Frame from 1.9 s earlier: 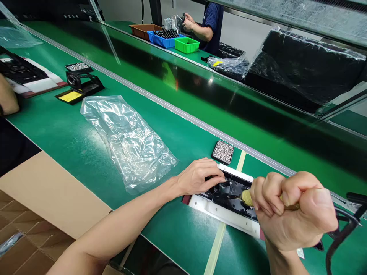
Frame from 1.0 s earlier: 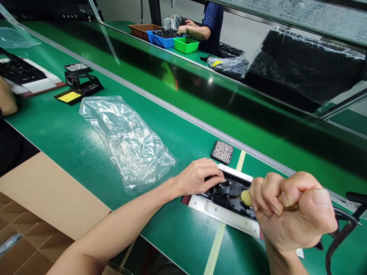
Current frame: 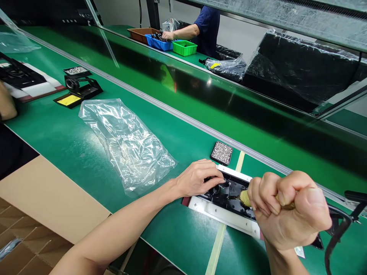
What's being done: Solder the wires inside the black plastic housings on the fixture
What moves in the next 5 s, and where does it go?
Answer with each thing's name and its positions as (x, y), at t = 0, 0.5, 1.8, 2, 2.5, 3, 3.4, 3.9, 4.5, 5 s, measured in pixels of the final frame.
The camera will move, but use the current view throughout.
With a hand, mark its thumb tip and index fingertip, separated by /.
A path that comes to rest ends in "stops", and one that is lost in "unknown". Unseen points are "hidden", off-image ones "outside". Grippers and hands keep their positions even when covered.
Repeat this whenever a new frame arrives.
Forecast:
right hand: (304, 181)/(285, 205) (304, 183)/(285, 206) (302, 184)/(286, 207) (302, 186)/(285, 207) (302, 184)/(285, 206) (307, 187)/(287, 207) (299, 183)/(282, 205) (290, 182)/(271, 203) (288, 182)/(271, 204) (291, 183)/(272, 204)

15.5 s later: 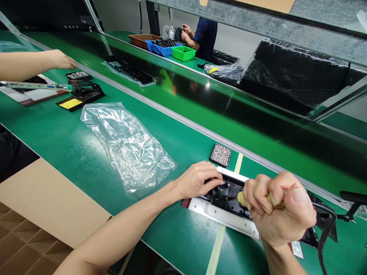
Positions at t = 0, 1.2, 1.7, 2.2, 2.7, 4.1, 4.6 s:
yellow-handled soldering iron: (243, 199) (243, 198) (242, 198) (243, 198) (244, 198) (255, 197) (257, 185)
right hand: (289, 184)/(275, 203) (287, 180)/(275, 204) (286, 182)/(276, 204) (289, 179)/(280, 205) (288, 176)/(280, 206) (317, 183)/(312, 208) (318, 160)/(304, 191)

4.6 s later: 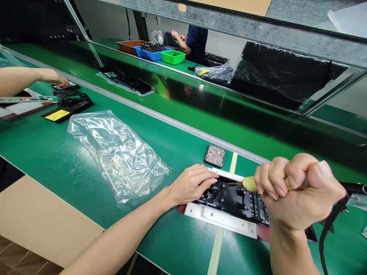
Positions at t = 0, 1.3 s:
yellow-handled soldering iron: (251, 184) (234, 180)
left hand: (215, 180)/(219, 179) (208, 180)/(212, 181)
right hand: (306, 155)/(295, 186) (255, 150)/(243, 172)

